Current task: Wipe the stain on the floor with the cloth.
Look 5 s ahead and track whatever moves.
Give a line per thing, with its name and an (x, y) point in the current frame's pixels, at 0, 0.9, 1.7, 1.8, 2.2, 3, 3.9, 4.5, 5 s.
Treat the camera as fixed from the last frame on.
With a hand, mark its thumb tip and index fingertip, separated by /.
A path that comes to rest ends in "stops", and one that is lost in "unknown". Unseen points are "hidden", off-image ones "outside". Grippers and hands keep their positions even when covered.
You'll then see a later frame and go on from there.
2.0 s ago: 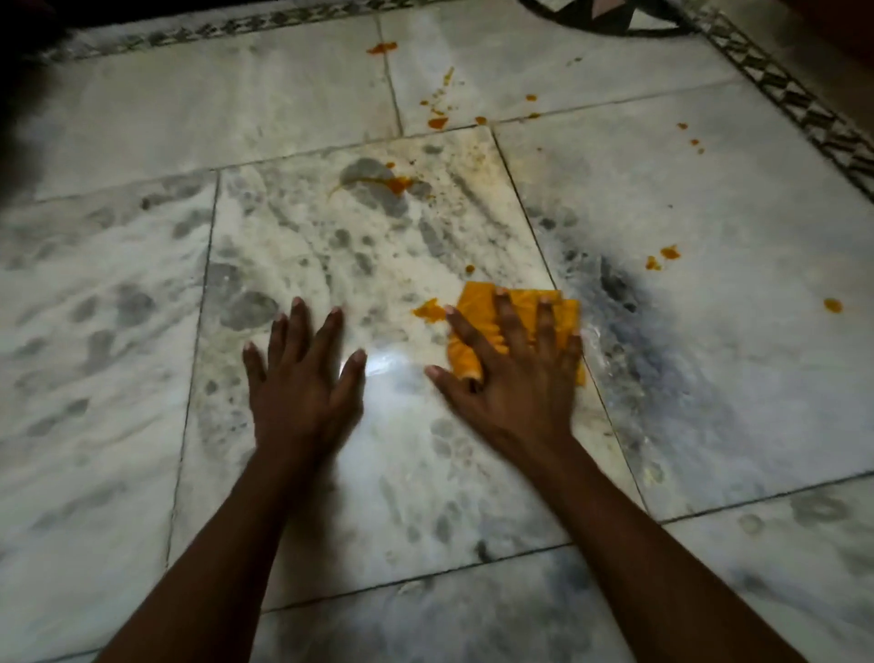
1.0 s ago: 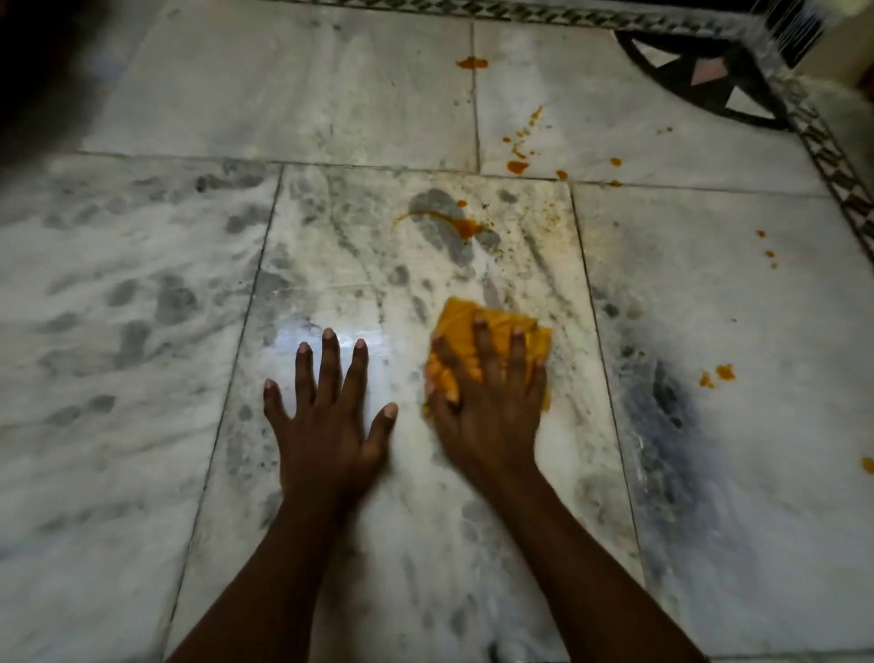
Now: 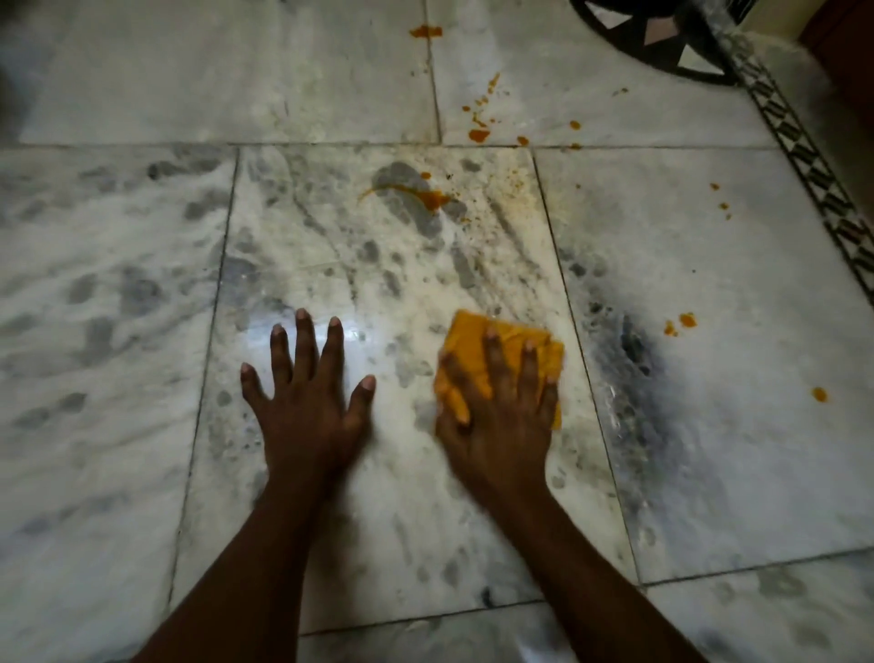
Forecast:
orange cloth: (500, 369) (470, 309) (476, 346) (485, 311) (473, 270) (428, 190) (420, 173) (386, 176) (380, 186)
left hand: (367, 377)/(330, 321) (364, 380)/(328, 325) (331, 290)/(313, 260) (342, 263)/(321, 230) (331, 260)/(312, 220) (324, 259)/(291, 223) stops
right hand: (446, 405)/(457, 347) (408, 333)/(427, 281) (448, 350)/(438, 320) (455, 305)/(468, 264) (433, 299)/(449, 237) (381, 200)/(410, 157) (376, 186)/(393, 149) (350, 188)/(348, 143) (345, 201)/(340, 168)

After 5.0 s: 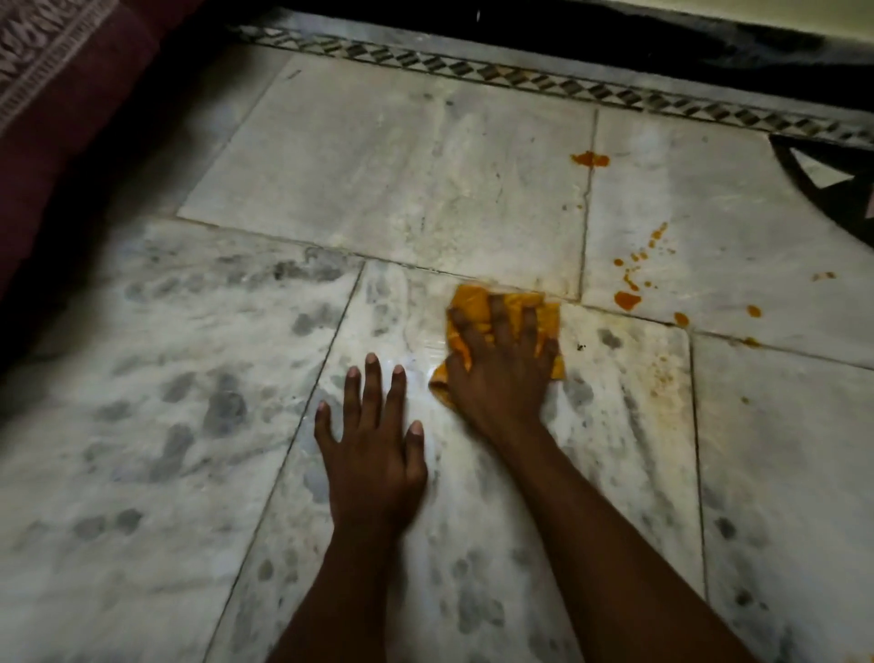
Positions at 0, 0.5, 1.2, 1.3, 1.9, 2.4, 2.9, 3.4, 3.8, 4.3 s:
orange cloth: (501, 343) (498, 347) (658, 441) (662, 395) (629, 380) (603, 333) (571, 296) (540, 266) (537, 229) (547, 223)
left hand: (412, 424)/(393, 367) (413, 426)/(394, 368) (420, 426)/(402, 371) (422, 430)/(403, 374) (466, 295)/(436, 256) (454, 301)/(434, 265) stops
right hand: (458, 352)/(463, 311) (454, 353)/(469, 312) (610, 447)/(613, 394) (613, 390)/(632, 351) (577, 389)/(577, 340) (545, 340)/(561, 292) (518, 306)/(538, 262) (495, 276)/(511, 239) (494, 229)/(514, 200) (508, 222)/(526, 197)

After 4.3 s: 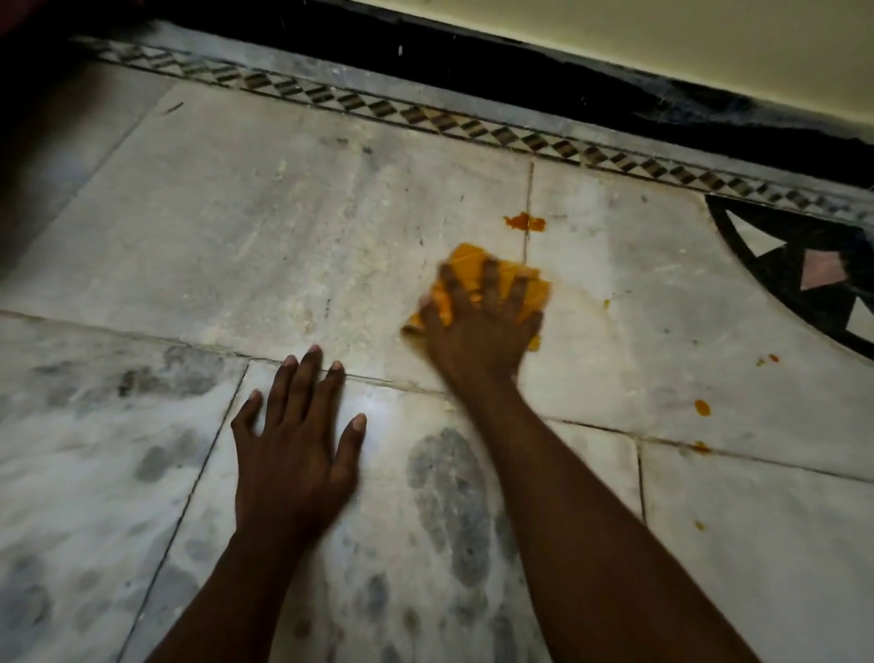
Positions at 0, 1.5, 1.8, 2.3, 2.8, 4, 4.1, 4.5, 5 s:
orange cloth: (478, 303) (487, 271) (565, 272) (549, 243) (541, 239) (489, 253) (520, 237) (504, 238) (544, 216)
left hand: (353, 418)/(333, 366) (379, 299)/(370, 255) (379, 302)/(369, 255) (379, 301)/(368, 254) (378, 301)/(367, 256) (376, 272)/(372, 240) (373, 234)/(372, 203) (373, 225)/(375, 182) (374, 222)/(373, 181)
right hand: (432, 304)/(454, 270) (442, 273)/(456, 238) (519, 266)/(543, 238) (502, 230)/(527, 208) (498, 222)/(520, 202) (453, 258)/(471, 215) (485, 226)/(520, 200) (468, 235)/(490, 202) (512, 205)/(539, 183)

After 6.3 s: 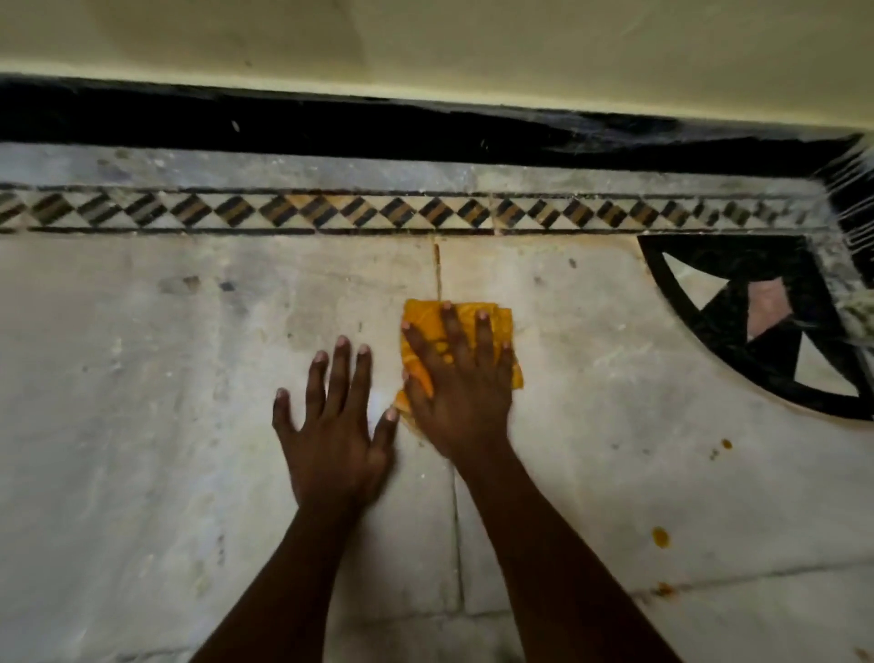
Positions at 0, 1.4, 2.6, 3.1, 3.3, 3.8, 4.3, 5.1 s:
orange cloth: (456, 360) (595, 431) (628, 440) (631, 493) (601, 613) outside outside outside
left hand: (388, 407)/(358, 351) (468, 530)/(436, 449) (482, 552)/(462, 488) (485, 561)/(461, 493) (488, 569)/(459, 495) outside outside outside
right hand: (414, 375)/(420, 328) (545, 436)/(553, 391) (591, 437)/(595, 389) (591, 488)/(599, 438) (560, 629)/(553, 561) outside/(570, 631) outside outside

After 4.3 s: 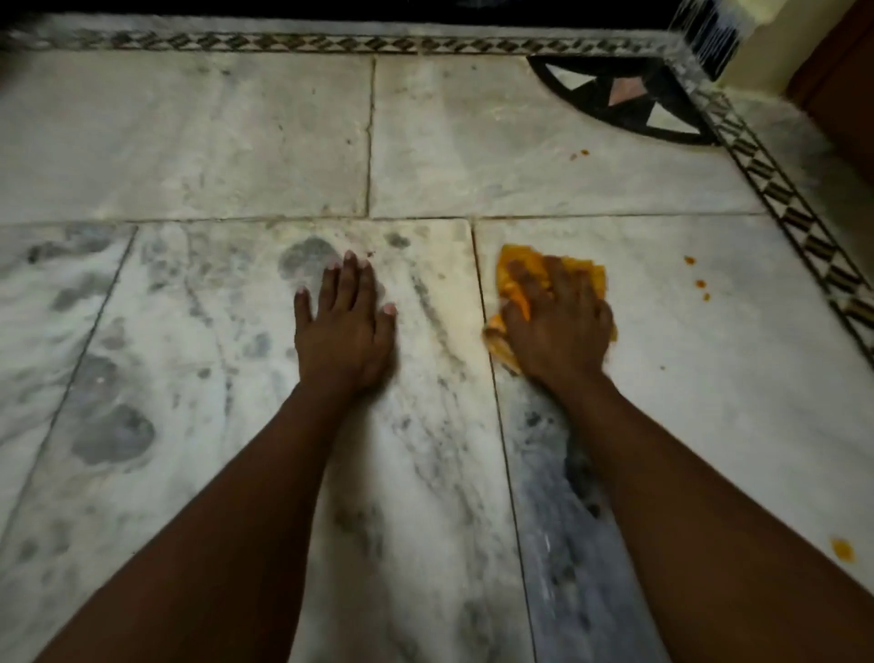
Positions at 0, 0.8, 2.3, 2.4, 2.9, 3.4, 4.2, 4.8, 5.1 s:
orange cloth: (549, 303) (550, 387) (628, 535) (617, 514) (619, 625) outside outside outside outside
left hand: (385, 303)/(363, 261) (408, 369)/(377, 318) (442, 566)/(419, 484) (440, 560)/(412, 478) outside outside outside outside outside
right hand: (506, 302)/(517, 265) (503, 410)/(499, 352) (568, 538)/(578, 472) (547, 519)/(562, 455) (543, 636)/(562, 555) outside/(610, 593) outside outside outside

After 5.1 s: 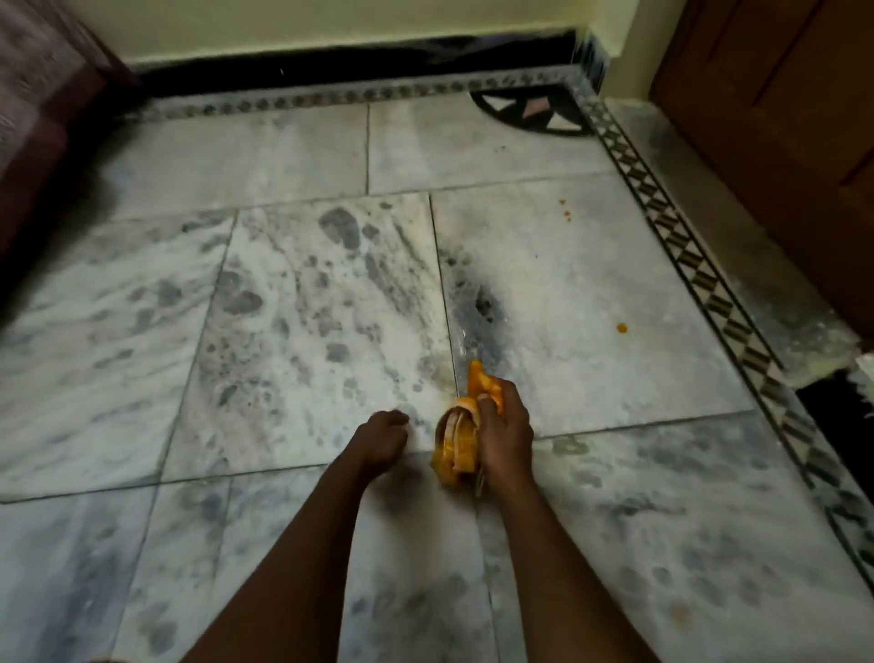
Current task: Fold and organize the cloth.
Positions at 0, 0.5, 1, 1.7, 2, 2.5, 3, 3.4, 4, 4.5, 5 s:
orange cloth: (467, 431) (481, 328) (461, 345) (458, 352) (457, 355) (439, 365) (463, 354) (461, 359) (460, 319) (513, 331) (551, 392)
left hand: (405, 436)/(402, 431) (436, 303)/(436, 302) (429, 311)/(409, 318) (466, 365)/(472, 330) (483, 404)/(479, 401) (387, 277)/(426, 347) (443, 290)/(440, 285) (428, 309)/(408, 274) (434, 312)/(397, 256) (478, 312)/(480, 289) (553, 329)/(552, 304)
right hand: (485, 397)/(481, 384) (522, 297)/(476, 286) (487, 322)/(476, 301) (468, 353)/(437, 357) (468, 314)/(428, 350) (458, 323)/(442, 318) (476, 329)/(465, 311) (469, 323)/(493, 278) (498, 312)/(546, 234) (534, 319)/(557, 303) (558, 377)/(565, 369)

